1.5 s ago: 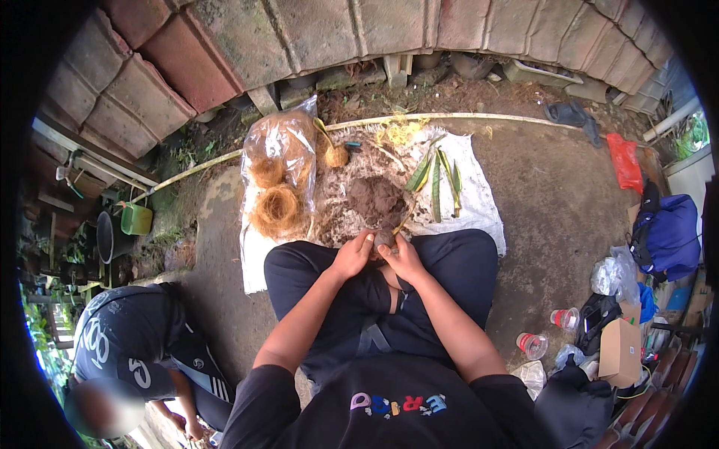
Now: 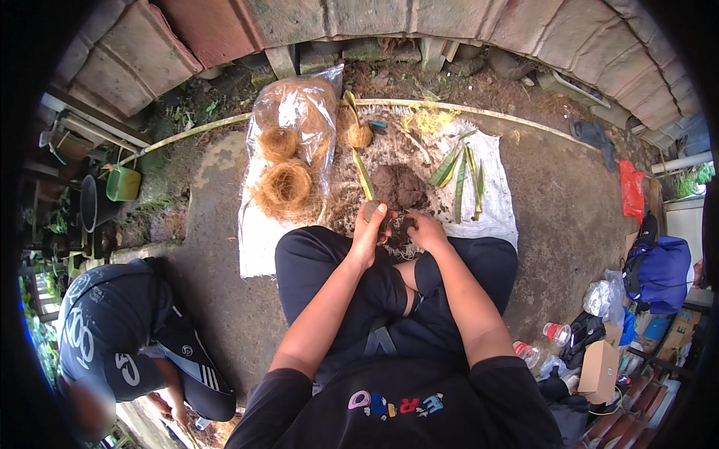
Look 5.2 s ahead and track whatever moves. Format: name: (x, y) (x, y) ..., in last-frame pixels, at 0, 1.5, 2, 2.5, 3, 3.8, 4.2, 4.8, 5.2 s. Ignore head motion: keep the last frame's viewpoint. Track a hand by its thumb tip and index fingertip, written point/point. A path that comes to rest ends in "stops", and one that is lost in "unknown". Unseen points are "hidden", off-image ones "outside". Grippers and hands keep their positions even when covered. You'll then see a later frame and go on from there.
soil ball with snake plant leaf: (373, 212) (383, 232) (359, 214) (371, 221) (332, 200) (256, 123) (352, 186) (301, 184) (317, 203)
clump of brown soil: (403, 226) (411, 211) (485, 184) (423, 216) (420, 218) (417, 217) (398, 234) (393, 242) (438, 203)
left hand: (377, 201)/(383, 206) (366, 214)/(389, 209) (340, 203)/(354, 204) (362, 209)/(369, 207) (314, 189)/(325, 179) (208, 98)/(247, 99) (325, 148)/(347, 160) (258, 152)/(288, 153) (283, 175)/(302, 178)
right hand: (411, 229)/(410, 215) (416, 223)/(423, 203) (482, 194)/(495, 187) (419, 224)/(424, 208) (418, 223)/(421, 210) (411, 224)/(414, 210) (406, 218)/(401, 215) (393, 224)/(393, 230) (432, 217)/(450, 192)

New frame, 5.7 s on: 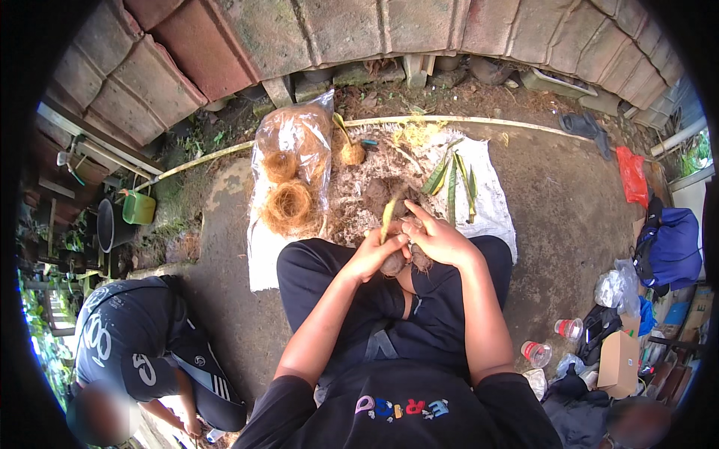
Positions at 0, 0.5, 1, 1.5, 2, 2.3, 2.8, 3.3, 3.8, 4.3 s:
soil ball with snake plant leaf: (392, 262) (323, 222) (384, 256) (375, 244) (383, 257) (361, 261) (369, 250) (374, 244) (381, 247) (387, 246)
clump of brown soil: (421, 257) (468, 244) hidden hidden hidden hidden hidden hidden hidden hidden
left hand: (403, 236)/(406, 228) (332, 197)/(327, 194) (387, 252)/(393, 226) (393, 222)/(383, 215) (391, 247)/(385, 247) (368, 233)/(372, 241) (368, 220)/(377, 230) (377, 233)/(377, 227) (373, 234)/(379, 232) (377, 233)/(386, 237)
right hand: (408, 227)/(414, 202) (449, 230)/(459, 197) (385, 248)/(380, 238) (411, 209)/(405, 215) (389, 222)/(394, 229) (415, 189)/(413, 196) (372, 230)/(371, 216) (425, 223)/(427, 215) (414, 237)/(415, 229) (405, 245)/(404, 236)

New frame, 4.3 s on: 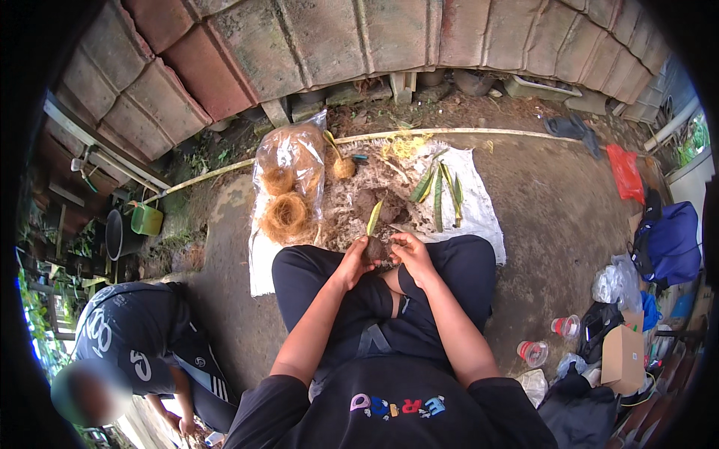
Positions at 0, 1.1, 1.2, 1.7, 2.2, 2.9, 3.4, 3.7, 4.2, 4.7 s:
soil ball with snake plant leaf: (375, 249) (380, 266) (381, 263) (378, 255) (377, 246) (380, 251) (385, 250) (385, 253) (381, 255) (379, 250)
left hand: (365, 237)/(375, 241) (375, 246)/(383, 264) (372, 244)/(382, 265) (388, 250)/(382, 263) (378, 243)/(375, 240) (383, 250)/(376, 243) (382, 246)/(386, 242) (381, 248)/(385, 245) (376, 247)/(382, 247) (376, 248)/(378, 241)
right hand: (391, 247)/(391, 239) (376, 273)/(383, 259) (378, 269)/(385, 257) (385, 249)/(382, 251) (386, 241)/(378, 237) (388, 247)/(381, 242) (387, 246)/(385, 239) (387, 251)/(392, 240) (383, 255)/(389, 240) (385, 245)/(384, 234)

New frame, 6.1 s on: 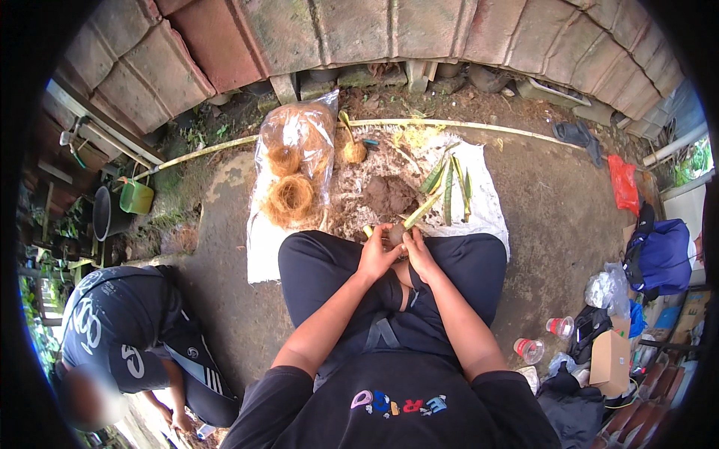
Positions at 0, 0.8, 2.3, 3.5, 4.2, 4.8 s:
soil ball with snake plant leaf: (397, 236) (393, 239) (389, 243) (391, 239) (386, 248) (382, 246)
left hand: (404, 246)/(389, 226) (397, 244)/(386, 231) (403, 251)/(380, 237) (403, 243)/(381, 225) (395, 251)/(380, 233) (390, 246)/(374, 235)
right hand: (405, 234)/(404, 228) (403, 236)/(397, 231) (403, 237)/(394, 235) (416, 225)/(394, 229) (409, 229)/(385, 236) (389, 245)/(384, 235)

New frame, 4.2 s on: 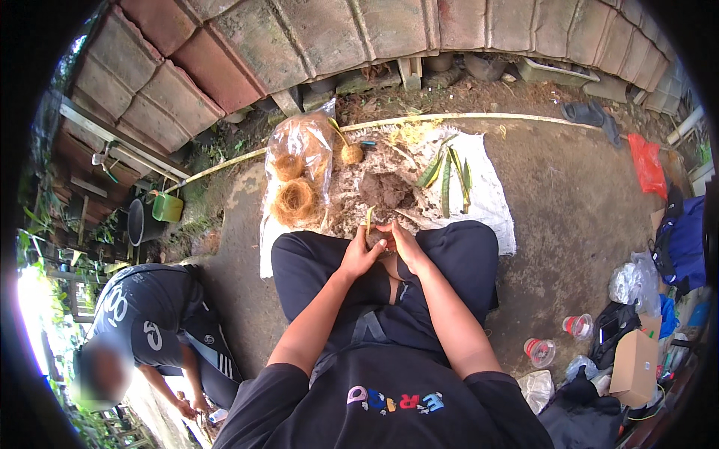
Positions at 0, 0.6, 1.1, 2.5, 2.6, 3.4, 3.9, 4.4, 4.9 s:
left hand: (384, 243)/(372, 226) (380, 237)/(368, 229) (375, 222)/(387, 226) (370, 221)/(384, 232) (372, 222)/(384, 233) (381, 227)/(383, 224) (377, 230)/(381, 227) (382, 230)/(384, 230) (376, 227)/(380, 229)
right hand: (394, 220)/(376, 228) (381, 237)/(378, 228) (380, 246)/(389, 231) (406, 199)/(414, 190) (407, 199)/(416, 191) (388, 230)/(393, 221) (394, 229)/(400, 222) (394, 226)/(397, 218) (391, 226)/(393, 219)

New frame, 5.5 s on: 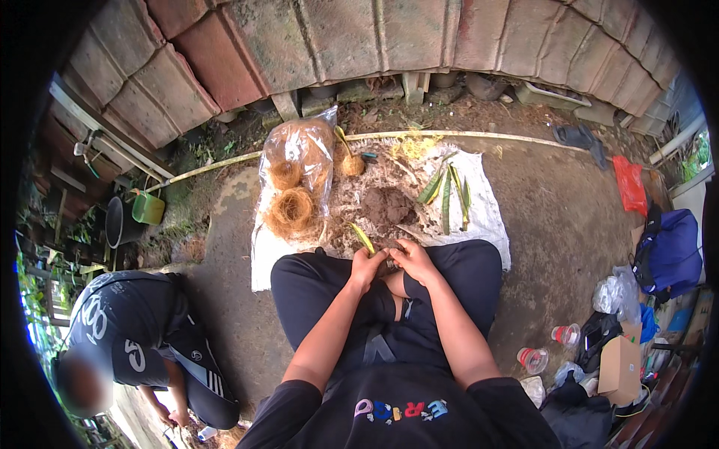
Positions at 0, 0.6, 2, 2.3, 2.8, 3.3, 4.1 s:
soil ball with snake plant leaf: (381, 264) (385, 260) (376, 247) (379, 250) (385, 260) (385, 262) (374, 253)
left hand: (386, 251)/(387, 250) (389, 252)/(385, 252) (381, 237)/(381, 237) (383, 238)/(384, 239) (377, 238)/(388, 245) (388, 248)/(389, 248) (383, 248)/(374, 240)
right hand: (391, 252)/(392, 243) (395, 246)/(400, 241) (407, 203)/(408, 200) (411, 227)/(410, 222) (395, 250)/(396, 247) (392, 249)/(390, 243) (406, 240)/(401, 241)

